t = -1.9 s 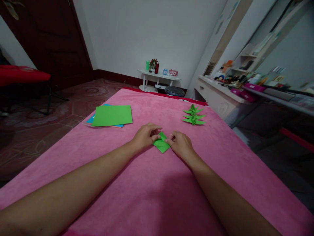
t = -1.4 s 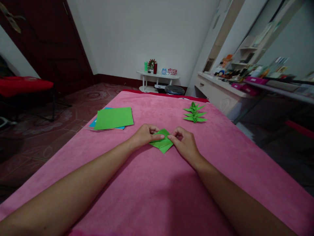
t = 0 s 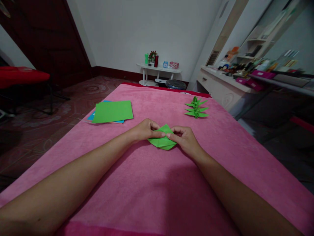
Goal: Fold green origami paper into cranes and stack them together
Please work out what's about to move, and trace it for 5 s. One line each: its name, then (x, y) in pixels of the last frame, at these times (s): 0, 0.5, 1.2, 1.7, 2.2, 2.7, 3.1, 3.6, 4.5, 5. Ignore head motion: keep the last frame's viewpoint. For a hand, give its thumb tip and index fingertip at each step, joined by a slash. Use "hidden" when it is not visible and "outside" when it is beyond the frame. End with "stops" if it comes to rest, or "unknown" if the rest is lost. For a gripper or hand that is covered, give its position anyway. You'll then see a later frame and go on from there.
partly folded green origami paper: (164, 138) (164, 140) (168, 130) (173, 120) (176, 120) (173, 124) (161, 141) (165, 135) (164, 138) (163, 139)
left hand: (166, 136)/(165, 138) (166, 138)/(162, 139) (164, 132)/(162, 131) (168, 128)/(165, 127) (164, 122)/(163, 121) (161, 119)/(159, 118) (163, 120)/(160, 124) (160, 123)/(162, 129) (167, 123)/(168, 130) (169, 125)/(169, 127)
right hand: (167, 135)/(170, 139) (165, 137)/(167, 140) (174, 126)/(174, 130) (176, 123)/(175, 123) (179, 122)/(178, 121) (191, 114)/(179, 116) (167, 134)/(168, 136) (171, 129)/(172, 132) (169, 130)/(171, 131) (168, 130)/(170, 132)

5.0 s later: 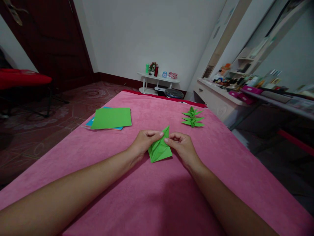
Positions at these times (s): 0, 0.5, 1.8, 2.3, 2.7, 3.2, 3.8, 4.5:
partly folded green origami paper: (160, 147) (163, 153) (161, 150) (155, 149) (158, 154) (162, 152) (161, 142) (162, 140)
left hand: (166, 134)/(166, 136) (170, 137)/(169, 143) (151, 166)/(158, 156) (144, 168)/(154, 155) (156, 176)/(164, 149) (152, 173)/(161, 149) (154, 142)/(159, 139) (157, 138)/(157, 135)
right hand: (165, 139)/(167, 141) (170, 133)/(174, 139) (177, 157)/(168, 152) unknown

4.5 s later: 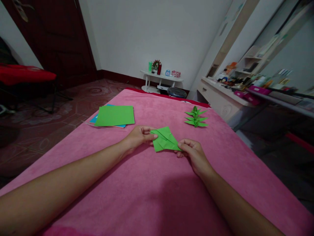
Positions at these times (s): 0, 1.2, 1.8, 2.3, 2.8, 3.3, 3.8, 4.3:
partly folded green origami paper: (165, 140) (163, 151) (166, 157) (166, 164) (165, 154) (167, 159) (167, 163) (166, 157)
left hand: (160, 137)/(160, 135) (170, 140)/(166, 133) (171, 139)/(170, 142) (168, 148)/(166, 151) (167, 139)/(163, 143) (168, 147)/(165, 148) (168, 149)/(160, 148) (163, 130)/(159, 145)
right hand: (178, 144)/(178, 150) (171, 142)/(169, 148) (170, 144)/(172, 151) (166, 150)/(172, 156) (169, 145)/(170, 149) (167, 148)/(172, 153) (166, 150)/(170, 154) (168, 146)/(173, 151)

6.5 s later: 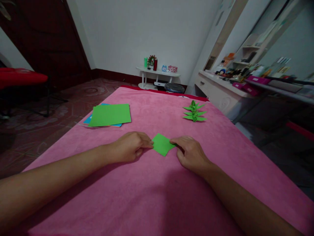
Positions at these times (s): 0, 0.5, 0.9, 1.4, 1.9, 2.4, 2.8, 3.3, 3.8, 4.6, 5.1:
right hand: (179, 149)/(170, 143) (176, 149)/(172, 141) (178, 149)/(172, 139) (175, 149)/(171, 141) (174, 148)/(170, 143) (173, 148)/(170, 143) (171, 145)/(170, 144) (169, 145)/(169, 145) (165, 145)/(166, 147) (165, 145)/(166, 147) (171, 145)/(171, 145)

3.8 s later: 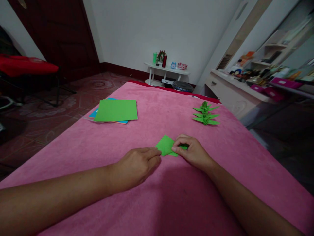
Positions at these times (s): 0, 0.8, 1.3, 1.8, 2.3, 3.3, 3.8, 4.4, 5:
partly folded green origami paper: (167, 146) (167, 146) (170, 146) (170, 145) (172, 145) (179, 129) (174, 131) (172, 131) (173, 134)
left hand: (157, 164)/(161, 164) (160, 164)/(170, 157) (159, 166)/(169, 158) (162, 163)/(171, 154) (165, 163)/(168, 157) (182, 138)/(180, 135) (177, 137)/(175, 137) (174, 135)/(171, 138) (176, 136)/(174, 136)
right hand: (173, 148)/(174, 151) (173, 148)/(174, 151) (180, 149)/(180, 149) (180, 147)/(179, 147) (182, 144)/(179, 142) (182, 138)/(183, 140) (180, 143)/(179, 143) (176, 145)/(177, 146) (177, 144)/(176, 149)

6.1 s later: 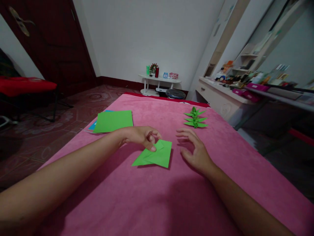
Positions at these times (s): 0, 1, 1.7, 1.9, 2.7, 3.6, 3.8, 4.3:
left hand: (156, 153)/(161, 144) (150, 163)/(154, 162) (149, 162)/(153, 162) (149, 161)/(153, 163) (143, 163)/(150, 164) (147, 160)/(150, 163) (149, 160)/(150, 163) (151, 161)/(156, 157)
right hand: (182, 148)/(177, 138) (166, 175)/(162, 166) (166, 165)/(163, 166) (165, 168)/(164, 167) (165, 158)/(166, 162) (162, 158)/(166, 162) stops

